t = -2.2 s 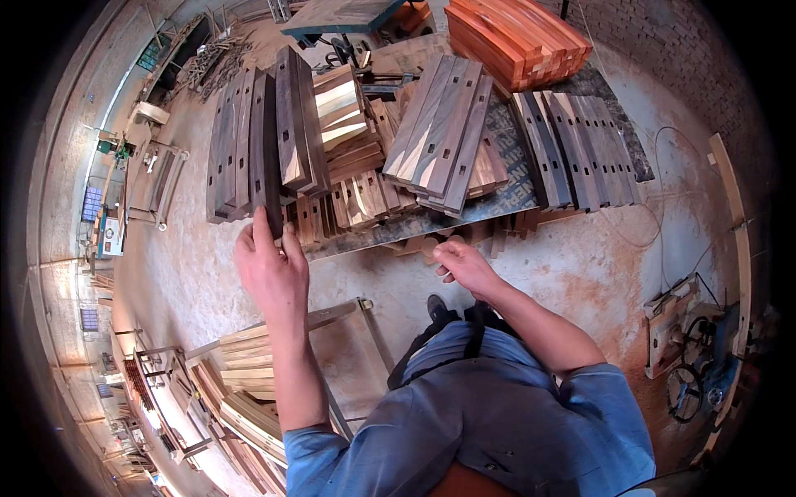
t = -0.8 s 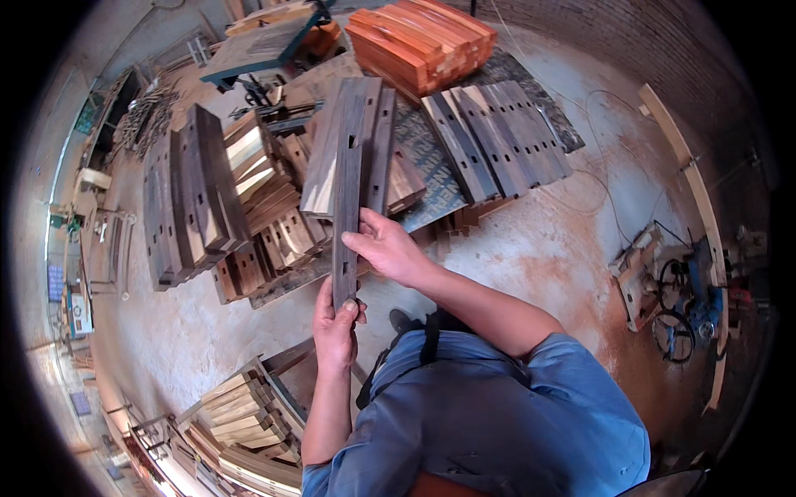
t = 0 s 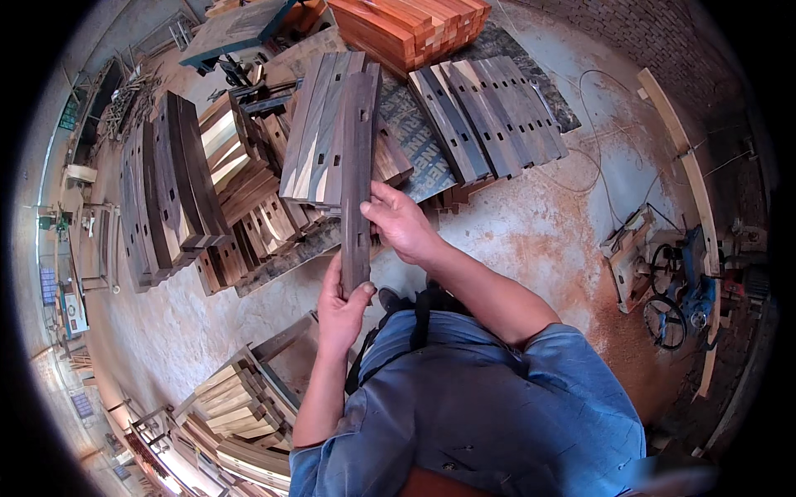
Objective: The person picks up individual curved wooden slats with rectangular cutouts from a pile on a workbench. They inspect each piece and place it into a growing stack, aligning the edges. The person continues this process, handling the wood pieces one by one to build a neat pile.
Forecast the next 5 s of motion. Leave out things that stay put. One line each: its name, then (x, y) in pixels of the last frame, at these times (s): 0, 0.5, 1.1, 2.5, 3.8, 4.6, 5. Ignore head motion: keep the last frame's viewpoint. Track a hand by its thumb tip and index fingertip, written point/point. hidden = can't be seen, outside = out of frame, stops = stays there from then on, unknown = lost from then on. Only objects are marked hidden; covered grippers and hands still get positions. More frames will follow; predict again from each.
dark curved slat with cutouts: (357, 180) (382, 171) (361, 134) (346, 123) stops
left hand: (370, 286)/(349, 251) (392, 275)/(367, 247) (364, 214)/(371, 227) (263, 293)/(270, 287) (174, 249)/(149, 250) (155, 247)/(157, 236) (159, 256)/(156, 239)
right hand: (362, 206)/(351, 191) (394, 179)/(369, 179) (364, 151)/(376, 139) (213, 178)/(235, 169) (173, 203)/(208, 183) (179, 200)/(204, 194) (176, 199)/(195, 200)

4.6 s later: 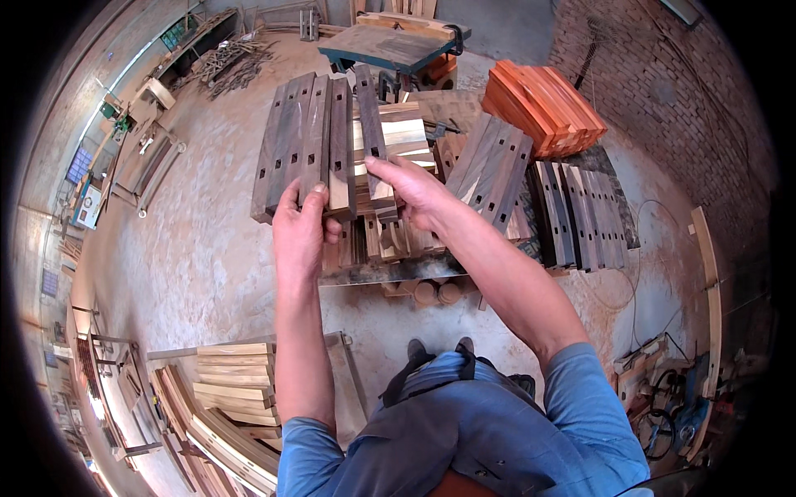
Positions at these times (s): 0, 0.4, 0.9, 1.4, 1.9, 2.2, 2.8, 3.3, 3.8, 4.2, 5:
grey-brown curved slat with cutouts: (316, 139) (315, 144) (285, 135) (255, 154) (255, 164) (241, 178) (207, 212) (214, 202) (234, 200) (237, 202) (260, 178)
dark slat with pale tip: (373, 137) (372, 138) (371, 133) (372, 135) (371, 134) (373, 136) (320, 134) (310, 143) stops
brown slat with cream streak: hidden hidden hidden hidden hidden hidden (369, 120) (382, 138) (361, 127) (341, 135) (340, 144)
brown slat with pale end: hidden hidden hidden hidden hidden hidden hidden hidden (382, 171) (382, 171) (382, 150)
left hand: (319, 185)/(304, 178) (311, 197)/(301, 181) (275, 216)/(266, 190) (247, 238)/(238, 214) (244, 243)/(239, 220) (231, 262)/(224, 237) (210, 302)/(203, 276) (216, 292)/(210, 267) (227, 296)/(221, 269) (230, 299)/(224, 269) (239, 272)/(236, 247)
right hand: (366, 161)/(370, 171) (368, 158)/(365, 171) (365, 158)/(369, 170) (367, 156)/(403, 148) (351, 147)/(381, 148) (367, 140)/(391, 143) (312, 135)/(338, 139) (371, 164)/(405, 166) (349, 140)/(377, 156) (329, 146)/(360, 153) (398, 169)/(388, 182)

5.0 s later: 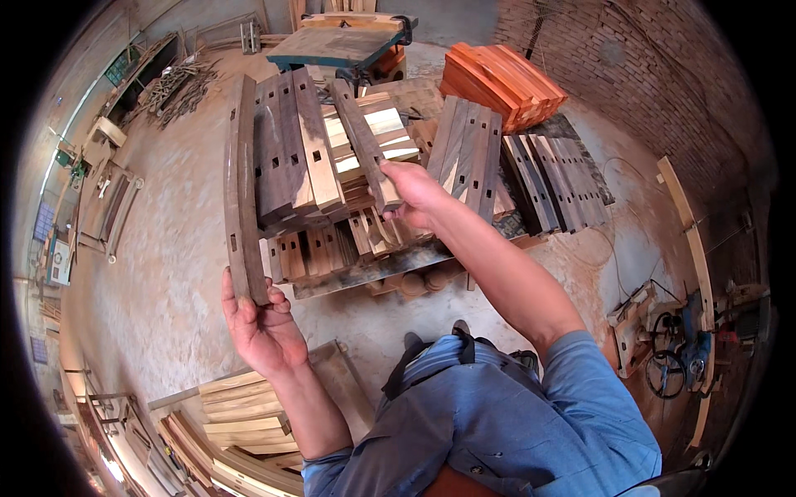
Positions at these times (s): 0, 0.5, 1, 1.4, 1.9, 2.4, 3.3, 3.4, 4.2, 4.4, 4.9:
grey-brown curved slat with cutouts: (240, 190) (234, 192) (236, 186) (224, 201) (211, 212) (213, 207) (457, 168) (456, 167) (451, 144) (454, 146) (458, 156)
brown slat with pale end: (363, 143) (368, 136) (326, 129) (326, 126) (316, 128) (304, 127) (281, 143) stops
left hand: (236, 296)/(225, 270) (234, 299)/(221, 273) (235, 299)/(219, 269) (230, 303)/(217, 280) (223, 314)/(210, 287) (224, 319)/(209, 290) (454, 243)/(434, 215) (452, 236)/(432, 210) (441, 196)/(422, 178) (444, 196)/(426, 179) (450, 209)/(428, 185)
right hand: (381, 161)/(371, 176) (378, 158)/(373, 180) (341, 154)/(346, 170) (340, 138)/(337, 161) (330, 143)/(329, 157) (311, 136)/(310, 151) (446, 192)/(442, 192) (447, 188)/(442, 189) (521, 182)/(510, 184) (515, 193)/(506, 197) (501, 206)/(491, 209)

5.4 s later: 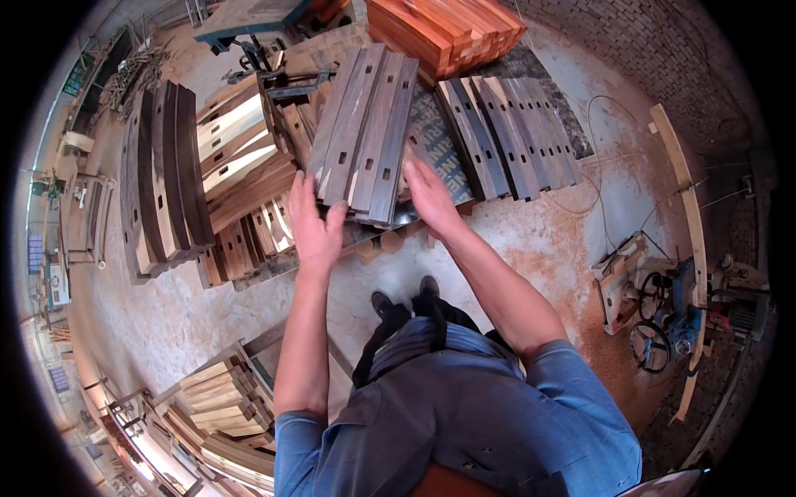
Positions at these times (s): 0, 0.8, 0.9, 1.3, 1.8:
brown slat with pale end: (164, 169) (164, 169) (164, 169) (164, 169) (142, 162)
left hand: (336, 197)/(309, 174) (329, 176)/(325, 168) (326, 181)/(315, 174) (164, 250)/(131, 239) (140, 233)/(126, 223)
right hand: (408, 163)/(404, 157) (398, 160)/(410, 145) (398, 160)/(410, 147) (442, 173)/(435, 171) (470, 223)/(463, 229)

